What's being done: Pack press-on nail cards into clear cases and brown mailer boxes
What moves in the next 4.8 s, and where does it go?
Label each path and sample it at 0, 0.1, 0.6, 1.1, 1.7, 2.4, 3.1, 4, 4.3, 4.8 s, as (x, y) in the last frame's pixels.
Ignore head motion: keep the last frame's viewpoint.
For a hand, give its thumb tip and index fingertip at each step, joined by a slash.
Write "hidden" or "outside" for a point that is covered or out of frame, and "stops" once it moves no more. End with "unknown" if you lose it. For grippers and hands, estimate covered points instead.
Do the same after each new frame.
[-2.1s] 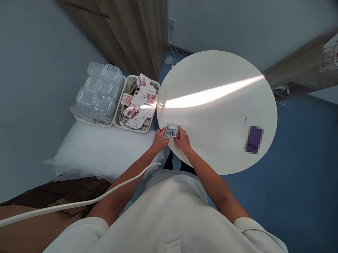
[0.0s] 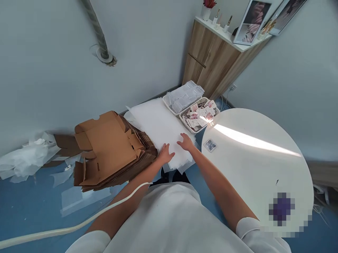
white foam wrapping sheet: (161, 130) (161, 130) (160, 130) (159, 128) (162, 128) (160, 131) (169, 130) (250, 181) (237, 179) (242, 177)
left hand: (175, 153)/(170, 144) (175, 153)/(170, 145) (176, 143)/(173, 141) (170, 136)/(171, 138) (173, 143)/(171, 141) (174, 143)/(171, 138) (188, 147)/(176, 140) (248, 184)/(246, 180) (242, 173)/(238, 159) (248, 188)/(249, 183)
right hand: (178, 142)/(180, 134) (179, 141)/(181, 133) (178, 136)/(176, 137) (175, 135)/(177, 129) (183, 122)/(179, 123) (176, 136)/(178, 135) (217, 141)/(214, 139) (292, 183)/(295, 173) (270, 179)/(269, 174) (270, 166)/(266, 157)

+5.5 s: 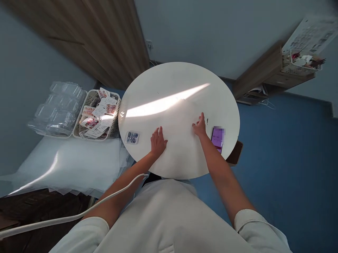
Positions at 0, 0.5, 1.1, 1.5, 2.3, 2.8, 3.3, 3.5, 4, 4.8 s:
small clear case with press-on nail card: (133, 138) (133, 138) (133, 138) (133, 138) (158, 146) (175, 149) stops
left hand: (167, 141)/(162, 128) (166, 144)/(168, 134) (159, 157)/(162, 145) (128, 143)/(124, 136) (149, 147)/(154, 143) (166, 155)/(172, 147) (166, 162)/(167, 152) (160, 169)/(163, 159) (157, 161)/(160, 160) (157, 153)/(156, 155)
right hand: (194, 123)/(201, 112) (179, 149)/(183, 139) (180, 150)/(183, 141) (142, 148)/(144, 139) (163, 155)/(162, 146) (181, 159)/(179, 150) (177, 165)/(177, 157) (177, 169)/(176, 164) (176, 173)/(178, 165) (186, 158)/(186, 161)

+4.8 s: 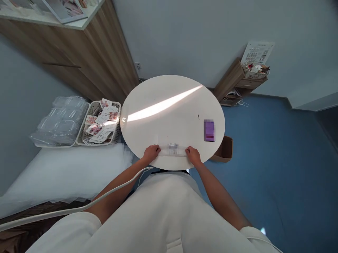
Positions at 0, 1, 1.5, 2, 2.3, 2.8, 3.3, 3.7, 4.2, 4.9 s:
white foam wrapping sheet: (173, 144) (172, 145) (173, 147) (173, 149) (172, 148) (172, 148) (172, 146) (172, 151) (174, 151) (173, 146)
left hand: (160, 149)/(159, 151) (165, 153)/(172, 149) (167, 159)/(172, 153) (169, 153)/(172, 152) (167, 145)/(169, 145) (163, 145)/(162, 146) (168, 153)/(172, 142) (168, 159)/(172, 149) (171, 155)/(172, 152) (163, 145)/(159, 149)
right hand: (187, 150)/(187, 152) (178, 156)/(176, 154) (176, 161)/(175, 154) (177, 152)/(176, 151) (180, 146)/(178, 144) (183, 142)/(182, 140) (177, 154)/(175, 146) (177, 161)/(176, 152) (178, 155)/(178, 152) (184, 142)/(184, 140)

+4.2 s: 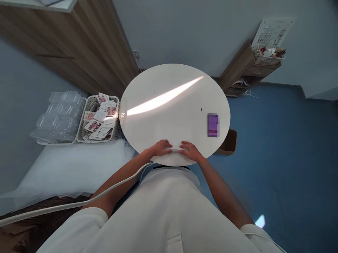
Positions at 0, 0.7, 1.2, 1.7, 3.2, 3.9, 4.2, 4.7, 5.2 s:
white foam wrapping sheet: (176, 146) (175, 140) (174, 140) (174, 152) (173, 144) (174, 143) stops
left hand: (172, 152)/(173, 148) (164, 141)/(160, 145) (170, 148)/(173, 138) (168, 159)/(172, 151) (169, 145)/(168, 148) (162, 143)/(163, 136) (170, 149)/(175, 144) (173, 148)/(180, 143) (175, 153)/(180, 143)
right hand: (180, 152)/(179, 148) (186, 138)/(186, 135) (179, 149)/(176, 139) (179, 162)/(178, 154) (178, 144)/(176, 144) (185, 138)/(186, 132) (185, 146)/(193, 139) (190, 141)/(189, 142) (183, 136)/(182, 138)

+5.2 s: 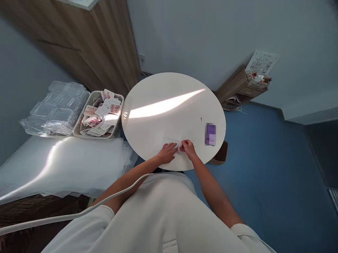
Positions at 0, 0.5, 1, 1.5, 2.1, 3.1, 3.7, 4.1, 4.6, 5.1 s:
white foam wrapping sheet: (176, 146) (177, 145) (174, 142) (177, 143) (180, 140) (179, 138) (179, 146) (179, 140) (180, 139) (177, 138)
left hand: (174, 157)/(180, 148) (172, 158)/(177, 150) (164, 149)/(155, 146) (171, 146)/(169, 146) (179, 161)/(181, 153) (175, 149)/(173, 135) (174, 153)/(178, 146) (175, 144)/(174, 142) (176, 141)/(171, 141) (173, 141)/(171, 139)
right hand: (183, 142)/(182, 143) (180, 149)/(179, 141) (178, 151)/(177, 142) (178, 151)/(177, 142) (177, 145)/(177, 142) (179, 153)/(175, 143) (180, 155)/(178, 146) (182, 139)/(181, 137) (182, 147)/(182, 140) (182, 146)/(181, 140)

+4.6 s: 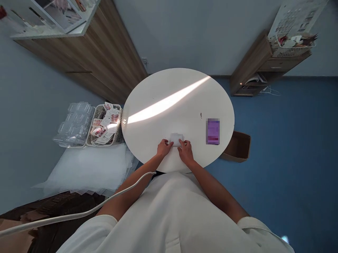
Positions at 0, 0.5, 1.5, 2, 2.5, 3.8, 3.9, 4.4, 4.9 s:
white foam wrapping sheet: (176, 140) (173, 139) (132, 135) stops
flat brown cardboard mailer box: (13, 232) (13, 232) (13, 232) (13, 232) (13, 232) (10, 252) outside outside outside
left hand: (172, 142)/(169, 142) (169, 143)/(168, 141) (129, 142)/(129, 137) (129, 143)/(126, 138) (129, 161)/(125, 158) outside outside outside outside
right hand: (179, 148)/(179, 140) (179, 148)/(179, 140) (137, 144)/(138, 137) (139, 147)/(141, 136) (151, 156)/(152, 148) (40, 222)/(37, 223) (31, 218)/(35, 218) outside outside

